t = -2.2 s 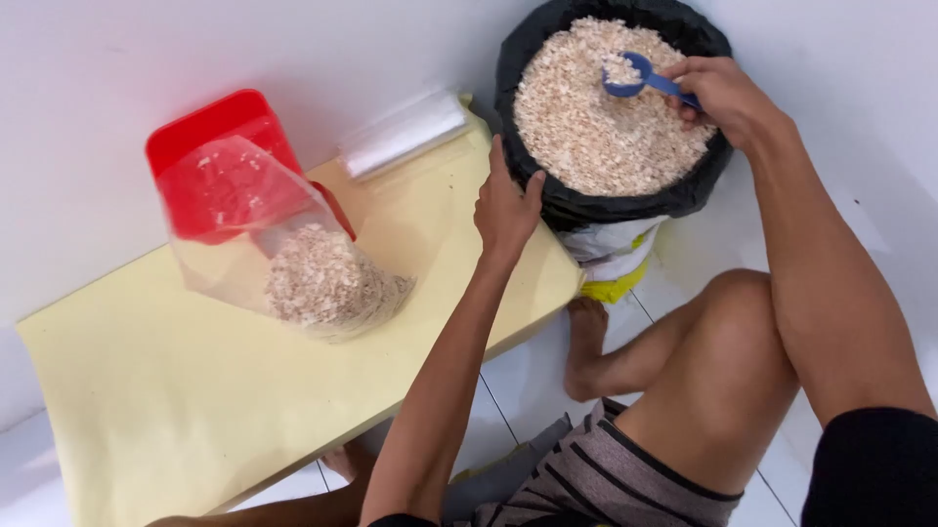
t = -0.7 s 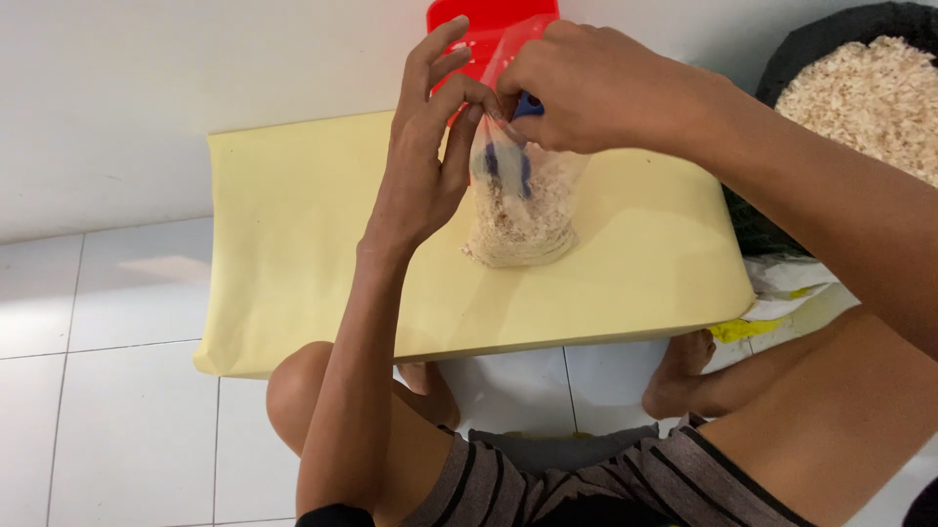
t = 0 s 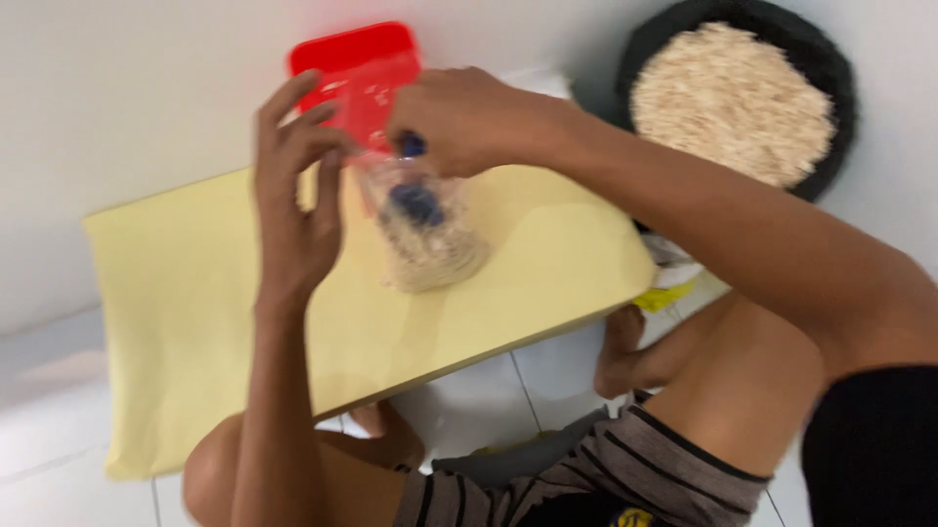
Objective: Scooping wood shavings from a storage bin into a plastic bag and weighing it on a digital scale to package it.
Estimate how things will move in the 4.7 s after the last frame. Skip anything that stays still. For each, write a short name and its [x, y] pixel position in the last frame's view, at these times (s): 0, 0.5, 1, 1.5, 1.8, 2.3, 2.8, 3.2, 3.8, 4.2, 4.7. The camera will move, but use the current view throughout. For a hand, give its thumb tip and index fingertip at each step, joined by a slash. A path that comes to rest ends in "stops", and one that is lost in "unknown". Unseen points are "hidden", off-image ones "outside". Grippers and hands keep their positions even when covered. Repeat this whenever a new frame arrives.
blue plastic scoop: [415, 190] [490, 21] [739, 104] [776, 101] [771, 110] [777, 100] [781, 96] [781, 90] [789, 79] [781, 73] [626, 5]
clear plastic bag of shavings: [422, 217] [431, 192] stops
left hand: [343, 150]/[353, 146] [353, 141]/[363, 121] [615, 223]/[639, 194] [655, 174]/[633, 130] [652, 173]/[633, 119] [650, 176]/[641, 123] [650, 175]/[643, 123] [652, 177]/[643, 124] [648, 177]/[641, 124] [670, 164]/[654, 98] [334, 144]/[382, 92]
right hand: [414, 181]/[430, 158] outside [765, 77]/[765, 87] [792, 89]/[783, 96] [813, 87]/[800, 96] [835, 75]/[817, 89] [842, 75]/[821, 88] [844, 75]/[820, 83] [851, 72]/[826, 77] [859, 59]/[829, 66] outside

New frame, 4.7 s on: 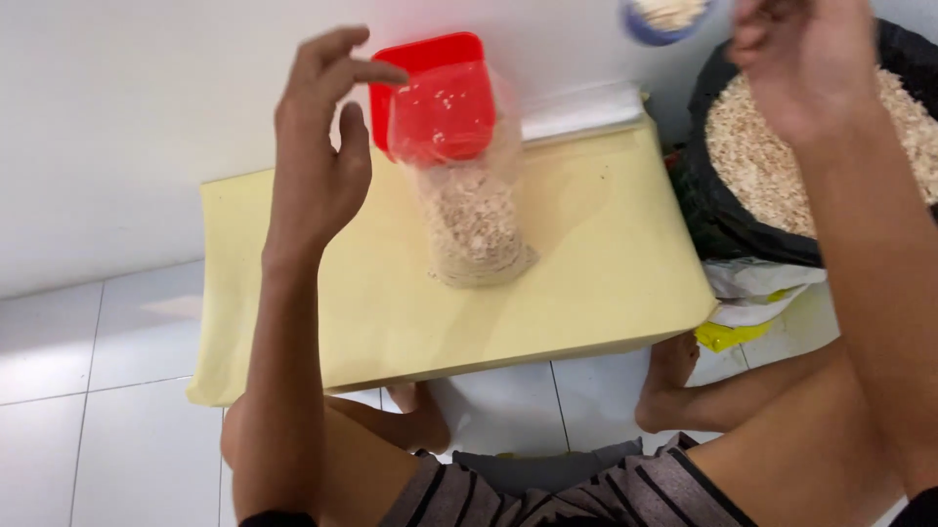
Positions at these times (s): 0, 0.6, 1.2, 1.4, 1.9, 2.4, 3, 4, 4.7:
blue plastic scoop: [677, 13] [426, 173] [444, 182] [453, 178] [823, 3] [873, 120] [858, 144] [868, 128] [845, 38]
clear plastic bag of shavings: [469, 201] [466, 209] [457, 211] [455, 205] [486, 182] stops
left hand: [350, 127]/[396, 82] [377, 142]/[375, 141] [363, 143]/[365, 143] [365, 133]/[365, 129] [404, 126]/[441, 91] [707, 251]/[748, 186] [682, 255]/[733, 178] [680, 257]/[733, 180] [445, 124]/[471, 85]
right hand: outside [418, 151]/[435, 141] [457, 158]/[464, 160] [468, 160]/[478, 160] [835, 40]/[814, 48] [908, 102]/[899, 105] [905, 121]/[883, 137] outside/[917, 123] outside/[918, 27]

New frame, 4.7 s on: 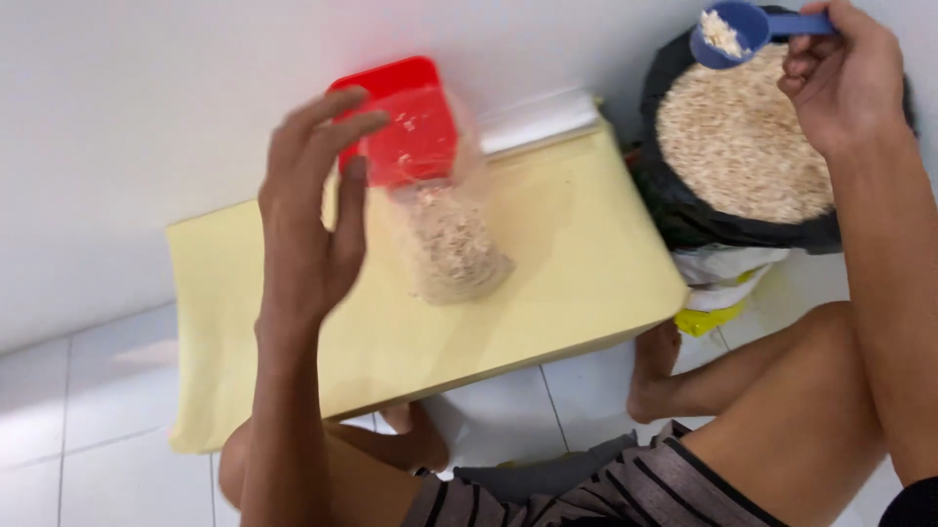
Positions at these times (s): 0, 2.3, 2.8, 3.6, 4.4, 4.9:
blue plastic scoop: [753, 29] [786, 54] [841, 75] [800, 103] [782, 106] [794, 83]
left hand: [365, 162]/[382, 123] [389, 147]/[388, 90] [661, 240]/[692, 167] [643, 250]/[673, 170] [639, 244]/[672, 168] [665, 220]/[705, 151]
right hand: [839, 7]/[816, 14] [874, 36]/[849, 62] [862, 61]/[853, 68] [874, 80]/[840, 95] [859, 80]/[831, 94] [875, 57]/[844, 67]

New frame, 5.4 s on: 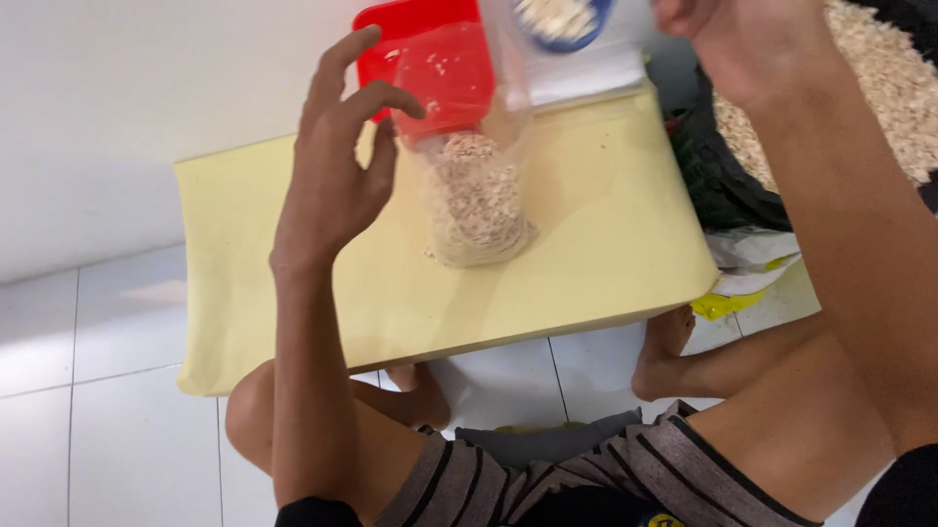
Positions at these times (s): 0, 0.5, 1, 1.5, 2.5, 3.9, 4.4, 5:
blue plastic scoop: [572, 18] [429, 130] [445, 166] outside [869, 100] [882, 80] [883, 78] outside
clear plastic bag of shavings: [472, 170] [463, 177] [463, 188] [478, 165] stops
left hand: [383, 138]/[412, 120] [373, 136]/[374, 135] [369, 140]/[371, 134] [381, 139]/[394, 121] [702, 228]/[746, 156] [705, 237]/[740, 159] [714, 235]/[779, 157] [412, 140]/[448, 108]
right hand: outside [450, 129]/[457, 123] [464, 133]/[475, 132] [653, 1]/outside [891, 85]/[873, 97] outside/[921, 72] outside/[924, 70] outside

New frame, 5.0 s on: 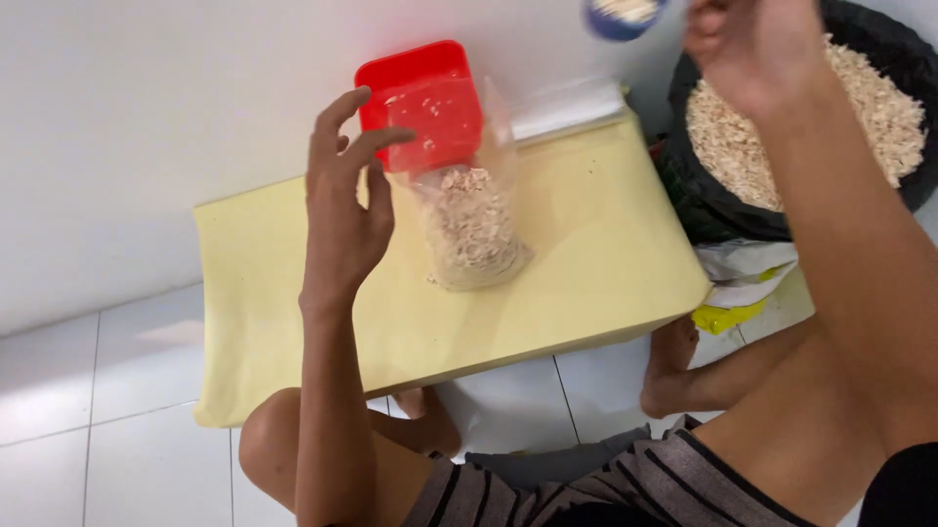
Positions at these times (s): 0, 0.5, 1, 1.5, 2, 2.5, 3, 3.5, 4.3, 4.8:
blue plastic scoop: [630, 12] [411, 173] [421, 196] [426, 187] [517, 58] [789, 109] [879, 69] [857, 105] [848, 96] [841, 99]
clear plastic bag of shavings: [467, 203] [456, 204] [454, 208] [449, 206] [472, 188] stops
left hand: [383, 169]/[412, 139] [376, 173]/[375, 168] [358, 183]/[362, 181] [353, 177]/[356, 174] [373, 160]/[380, 149] [676, 234]/[709, 205] [732, 200]/[691, 132] [737, 197]/[692, 128] stops
right hand: outside [416, 149]/[443, 149] [418, 166]/[454, 167] [419, 170]/[468, 170] [599, 45]/[579, 55] [840, 71]/[818, 95] [890, 74]/[886, 77] [915, 81]/[880, 95] [923, 77]/[886, 90] [926, 82]/[886, 91]

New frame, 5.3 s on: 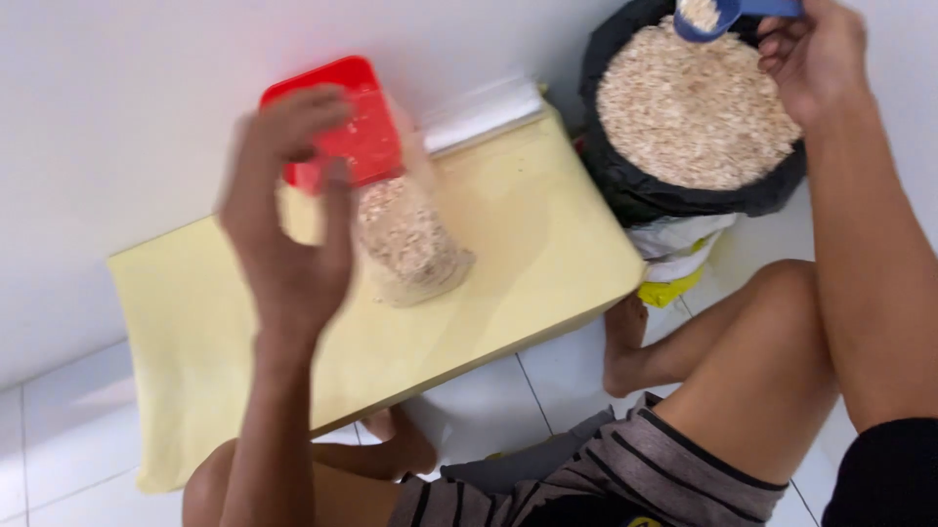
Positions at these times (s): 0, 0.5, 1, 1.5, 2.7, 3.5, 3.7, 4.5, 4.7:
blue plastic scoop: [725, 12] [556, 97] [290, 231] [392, 87] [620, 120] stops
clear plastic bag of shavings: [397, 214] [397, 214] [364, 237] [390, 197] [365, 196] [373, 199] [365, 194] [370, 198] [365, 193]
left hand: [359, 184]/[351, 125] [266, 233]/[292, 168] [261, 214]/[256, 204] [382, 305]/[338, 242] [408, 290]/[348, 213] [408, 284]/[348, 209] [395, 286]/[322, 200] [397, 291]/[327, 208] [401, 275]/[335, 202]

